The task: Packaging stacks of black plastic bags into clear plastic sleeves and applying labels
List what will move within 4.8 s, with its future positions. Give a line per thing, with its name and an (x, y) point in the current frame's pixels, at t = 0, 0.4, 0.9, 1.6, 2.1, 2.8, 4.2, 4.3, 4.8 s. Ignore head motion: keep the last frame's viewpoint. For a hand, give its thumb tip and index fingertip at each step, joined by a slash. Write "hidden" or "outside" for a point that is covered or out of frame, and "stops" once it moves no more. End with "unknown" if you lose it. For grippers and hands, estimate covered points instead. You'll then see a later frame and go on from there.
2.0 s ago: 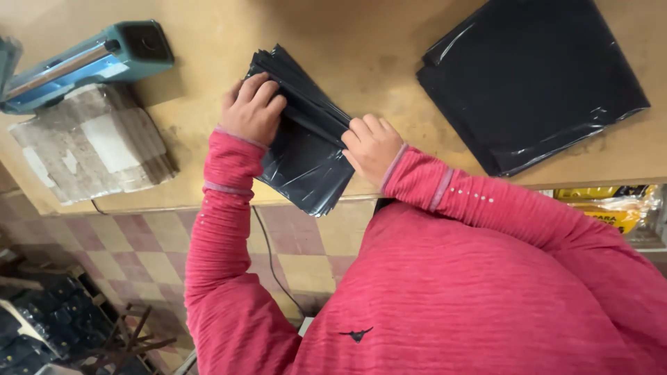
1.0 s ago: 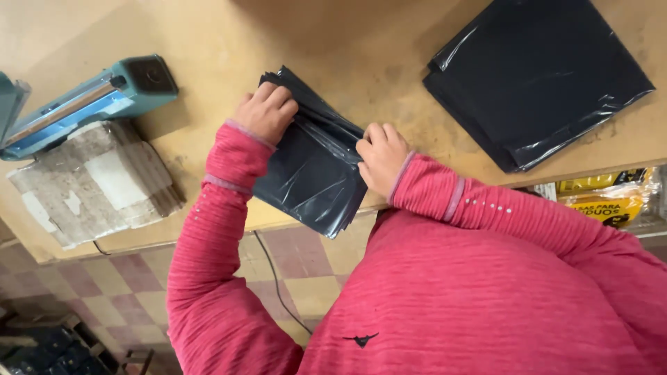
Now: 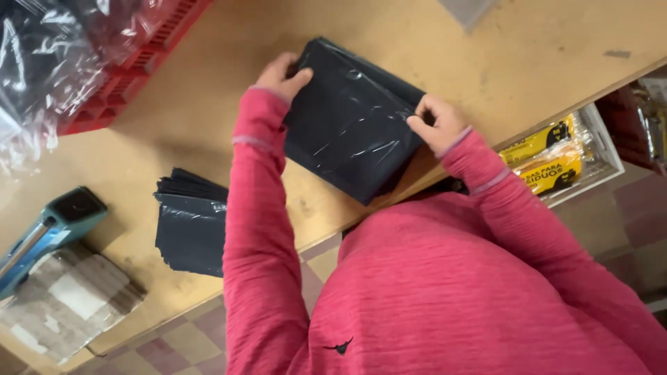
stack of folded black bags: (354, 123) (354, 134) (349, 146) (349, 146) (367, 126) (411, 136) (422, 108) stops
folded black plastic bag: (350, 117) (353, 132) (348, 145) (348, 145) hidden hidden hidden hidden hidden
folded black plastic bag: hidden hidden (215, 267) (263, 230) (369, 123) hidden hidden hidden hidden
left hand: (308, 73)/(301, 63) (296, 116)/(289, 87) (273, 163)/(275, 150) (211, 197)/(201, 186) (332, 58)/(325, 57) (395, 64)/(382, 69) outside outside (373, 70)/(374, 70)
right hand: (411, 117)/(421, 122) (412, 124)/(417, 120) (373, 228)/(345, 189) (318, 216)/(313, 205) (418, 116)/(428, 106) (446, 144)/(459, 133) outside outside outside

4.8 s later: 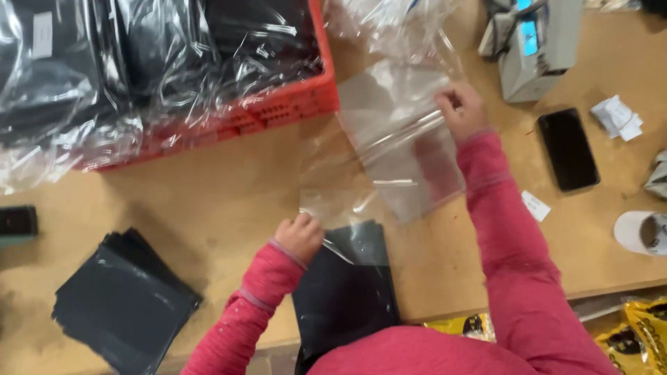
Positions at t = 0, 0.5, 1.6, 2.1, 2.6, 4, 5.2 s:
clear plastic sleeve: (375, 167) (324, 218) (324, 233) (328, 236) (333, 232) (348, 210) (341, 234)
left hand: (317, 237)/(319, 238) (303, 264)/(303, 263) (318, 269)/(316, 260) (321, 261)/(315, 264) (303, 264)/(304, 266) (311, 234)/(306, 231) (307, 264)/(300, 277)
right hand: (429, 102)/(429, 99) (330, 285)/(335, 265) (331, 274)/(340, 271) (333, 266)/(341, 264) (351, 253)/(356, 253) (386, 231)/(388, 226) (392, 243)/(403, 255)

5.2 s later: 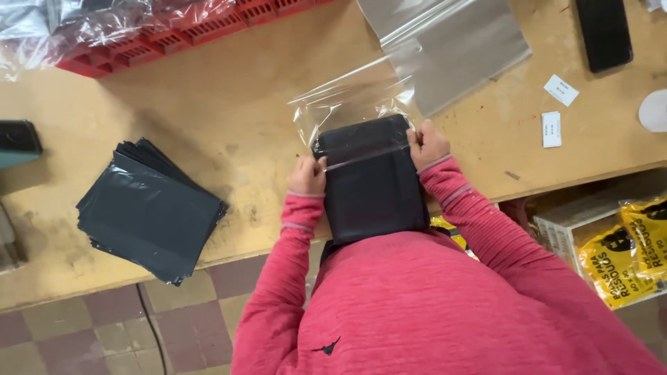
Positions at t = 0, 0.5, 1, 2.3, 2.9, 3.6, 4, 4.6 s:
stack of folded black bags: (371, 179) (368, 179) (367, 106) (325, 106) (325, 106) (322, 138) (319, 145) outside
clear plastic sleeve: (356, 117) (360, 159) (357, 88) (339, 111) (330, 122) (329, 148) (324, 151) outside
small white label: (561, 90) (561, 90) hidden (580, 61) (348, 150) (330, 134) (318, 142) hidden
left hand: (321, 157)/(316, 171) (330, 226)/(330, 233) (223, 66)/(226, 74) (337, 196)/(340, 193) (355, 203)/(347, 211) (319, 168)/(297, 169) (324, 177)/(313, 167) outside
right hand: (409, 128)/(421, 139) (426, 202)/(428, 197) outside/(496, 31) (556, 85)/(560, 84) (351, 165)/(354, 155) (356, 133)/(374, 122) (354, 162)/(352, 146) outside

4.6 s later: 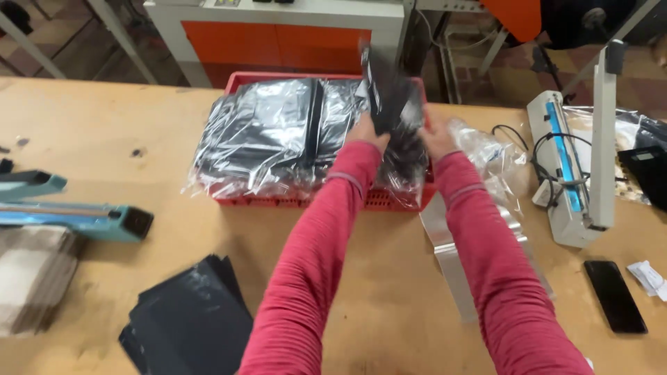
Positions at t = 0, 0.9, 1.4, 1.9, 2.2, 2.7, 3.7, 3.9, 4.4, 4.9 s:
stack of folded black bags: (394, 104) (412, 150) hidden hidden hidden hidden hidden hidden hidden hidden
fanned pile of black bags: (190, 323) (190, 323) (198, 317) (239, 318) stops
clear plastic sleeve: (396, 117) (414, 156) hidden hidden hidden hidden hidden hidden hidden hidden
folded black plastic bag: hidden hidden hidden hidden hidden hidden hidden (236, 317) (244, 316) (263, 323)
left hand: (390, 134)/(372, 125) (282, 286)/(284, 268) (216, 291)/(227, 278) (219, 290)/(221, 288) (227, 280)/(230, 282) (235, 281)/(242, 279) (226, 280)/(239, 273) (229, 283)/(241, 274) (231, 281)/(239, 277) (236, 293)/(250, 283)
right hand: (420, 131)/(425, 108) (424, 171)/(423, 158) (256, 334)/(262, 321) (264, 347)/(265, 343) (276, 341)/(281, 341) (282, 351)/(287, 342) (338, 337)/(342, 329) (263, 351)/(272, 324) (271, 336)/(279, 330) (283, 369)/(290, 364)

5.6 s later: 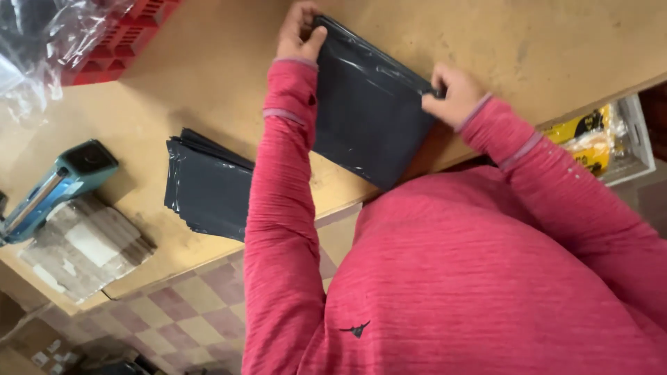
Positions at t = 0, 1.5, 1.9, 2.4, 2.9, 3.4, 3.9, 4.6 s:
stack of folded black bags: (367, 106) (367, 106) (388, 70) (387, 86) (438, 96) (444, 74) stops
left hand: (321, 27)/(320, 10) (335, 4)/outside outside (359, 15)/(348, 7) outside outside outside outside
right hand: (428, 97)/(441, 91) (425, 84)/(434, 68) (449, 55)/(459, 47) (427, 108)/(439, 93) (471, 115)/(482, 90) outside outside outside

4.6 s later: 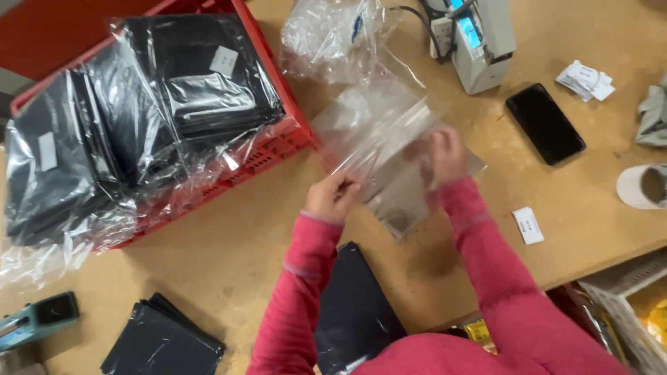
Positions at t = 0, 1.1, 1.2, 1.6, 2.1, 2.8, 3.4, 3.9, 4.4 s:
clear plastic sleeve: (388, 141) (399, 139) (386, 143) (380, 164) (322, 246) (326, 285) (308, 293) (274, 331) (260, 295)
left hand: (361, 188)/(360, 184) (387, 199)/(390, 196) (385, 208)/(391, 210) (354, 249)/(359, 250) (304, 305)/(302, 303) (298, 346)/(301, 348) (286, 363)/(278, 371) (222, 352)/(209, 363) (167, 351)/(167, 361)
right hand: (433, 132)/(427, 134) (396, 121)/(391, 114) (379, 132)/(386, 116) (368, 97)/(376, 69) (341, 288)/(343, 272) (353, 339)/(358, 338) (384, 288)/(384, 294) (341, 278)/(344, 271) (348, 243)/(354, 259)

